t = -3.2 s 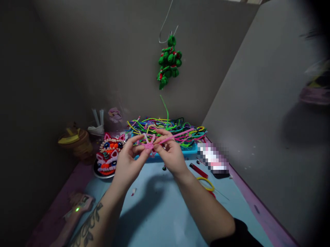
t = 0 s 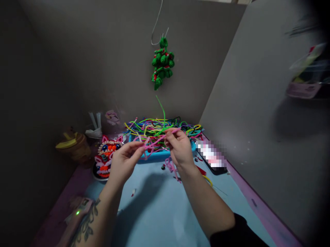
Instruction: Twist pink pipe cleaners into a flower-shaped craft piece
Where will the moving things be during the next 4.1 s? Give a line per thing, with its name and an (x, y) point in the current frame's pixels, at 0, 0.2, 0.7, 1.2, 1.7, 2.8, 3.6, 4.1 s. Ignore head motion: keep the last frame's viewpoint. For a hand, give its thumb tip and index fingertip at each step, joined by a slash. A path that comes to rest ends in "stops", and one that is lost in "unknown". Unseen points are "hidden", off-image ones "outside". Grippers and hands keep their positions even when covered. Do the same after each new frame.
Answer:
pink pipe cleaner flower: (148, 146) (143, 147) (142, 148) (144, 149) (145, 147) (142, 145) stops
left hand: (146, 148)/(144, 145) (141, 147)/(138, 144) (140, 149)/(137, 146) (142, 151)/(142, 148) (142, 149)/(141, 145) (142, 146)/(139, 142) (145, 149)/(140, 144) (143, 148)/(136, 143)
right hand: (166, 131)/(166, 131) (165, 133)/(169, 124) (158, 142)/(153, 144) (151, 146)/(151, 148) (144, 158)/(142, 147) (147, 160)/(144, 160) (149, 148)/(144, 149) (153, 147)/(145, 145)

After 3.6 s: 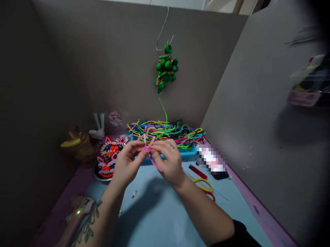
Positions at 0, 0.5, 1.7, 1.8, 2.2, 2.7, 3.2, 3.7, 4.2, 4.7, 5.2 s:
pink pipe cleaner flower: (147, 148) (146, 146) (150, 147) (150, 147) (149, 147) (148, 147) (152, 142) (146, 144) (152, 143) (146, 146) (147, 147)
left hand: (148, 151)/(143, 145) (146, 149)/(139, 144) (148, 153)/(144, 148) (148, 154)/(145, 149) (146, 150)/(140, 141) (145, 149)/(139, 142) (142, 147)/(139, 142) (147, 147)/(141, 140) (138, 145)/(133, 134) (144, 146)/(136, 136) (146, 149)/(139, 139)
right hand: (152, 149)/(147, 150) (156, 149)/(148, 146) (152, 147)/(153, 151) (151, 148)/(153, 153) (151, 145)/(153, 152) (149, 148)/(151, 153) (154, 142)/(153, 147) (156, 144)/(155, 143) (161, 141)/(159, 144) (153, 147)/(152, 146) (152, 149)/(152, 147)

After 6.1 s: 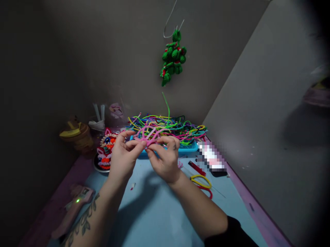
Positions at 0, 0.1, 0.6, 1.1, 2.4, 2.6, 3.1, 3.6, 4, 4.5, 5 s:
left hand: (147, 141)/(134, 135) (147, 142)/(135, 135) (151, 144)/(138, 135) (147, 142)/(136, 132) (152, 146)/(141, 136) (153, 147)/(142, 136) (151, 146)/(140, 135) (149, 142)/(138, 134) (148, 141)/(136, 134) (149, 142)/(136, 134) (154, 147)/(142, 139)
right hand: (150, 148)/(149, 148) (153, 146)/(151, 144) (154, 144)/(151, 142) (170, 133)/(167, 134) (165, 144)/(164, 147) (167, 142)/(166, 146) (159, 145)/(160, 148) (155, 148)/(159, 143) (153, 147)/(150, 149) (167, 145)/(162, 145) (156, 145)/(153, 145)

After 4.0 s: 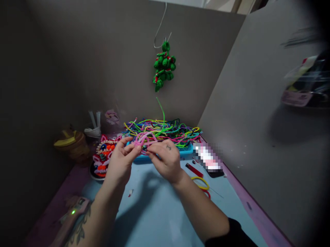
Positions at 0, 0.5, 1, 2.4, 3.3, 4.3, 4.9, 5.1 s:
pink pipe cleaner flower: (141, 143) (142, 145) (145, 148) (141, 147) (147, 148) (144, 146) (145, 150) (144, 151)
left hand: (143, 146)/(132, 139) (144, 147)/(132, 139) (149, 152)/(137, 144) (144, 150)/(133, 143) (149, 153)/(140, 142) (141, 147)/(132, 140) (143, 150)/(136, 142) (142, 151)/(137, 141)
right hand: (148, 152)/(145, 154) (160, 149)/(156, 149) (151, 149)/(147, 150) (149, 154)/(144, 149) (158, 140)/(159, 139) (150, 146)/(150, 148) (149, 148)/(149, 151) (146, 151)/(146, 155)

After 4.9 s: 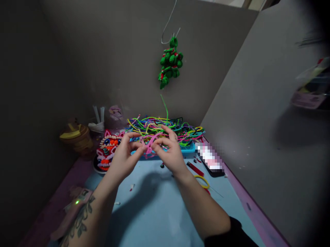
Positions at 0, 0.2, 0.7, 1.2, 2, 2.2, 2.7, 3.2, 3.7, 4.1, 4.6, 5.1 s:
pink pipe cleaner flower: (148, 146) (147, 147) (151, 140) (147, 140) (147, 144) (147, 144) (144, 141) (142, 139) (144, 139) (148, 142) stops
left hand: (146, 146)/(139, 137) (146, 147)/(140, 137) (149, 144)/(141, 133) (150, 144)/(145, 139) (148, 146)/(144, 141) (149, 146)/(144, 142) (145, 143)/(139, 137) (146, 143)/(138, 137) (147, 144)/(140, 139) (149, 144)/(144, 140) (152, 147)/(146, 144) (151, 147)/(147, 145)
right hand: (152, 144)/(152, 147) (150, 147)/(149, 150) (155, 139)/(154, 146) (158, 138)/(157, 141) (158, 142)/(158, 146) (158, 142)/(158, 146) (152, 153)/(153, 148) (148, 150)/(148, 153) (157, 145)/(154, 147) (154, 144)/(152, 147) stops

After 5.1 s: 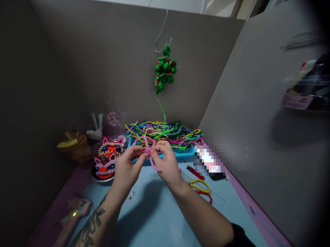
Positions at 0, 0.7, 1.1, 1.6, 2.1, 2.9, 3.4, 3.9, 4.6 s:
pink pipe cleaner flower: (148, 150) (146, 150) (151, 151) (148, 149) (153, 145) (148, 148) (147, 148) stops
left hand: (149, 154)/(145, 151) (149, 152)/(141, 149) (154, 155)/(145, 151) (148, 154)/(142, 148) (146, 150)/(140, 143) (148, 150)/(142, 142) (150, 152)/(143, 146) (147, 150)/(138, 144) (146, 151)/(138, 144)
right hand: (152, 149)/(151, 154) (149, 155)/(146, 159) (156, 147)/(156, 148) (150, 150)/(151, 155) (155, 143)/(154, 149) (153, 145)/(153, 147) (153, 144)/(154, 149) (160, 143)/(156, 143) (153, 147)/(151, 152)

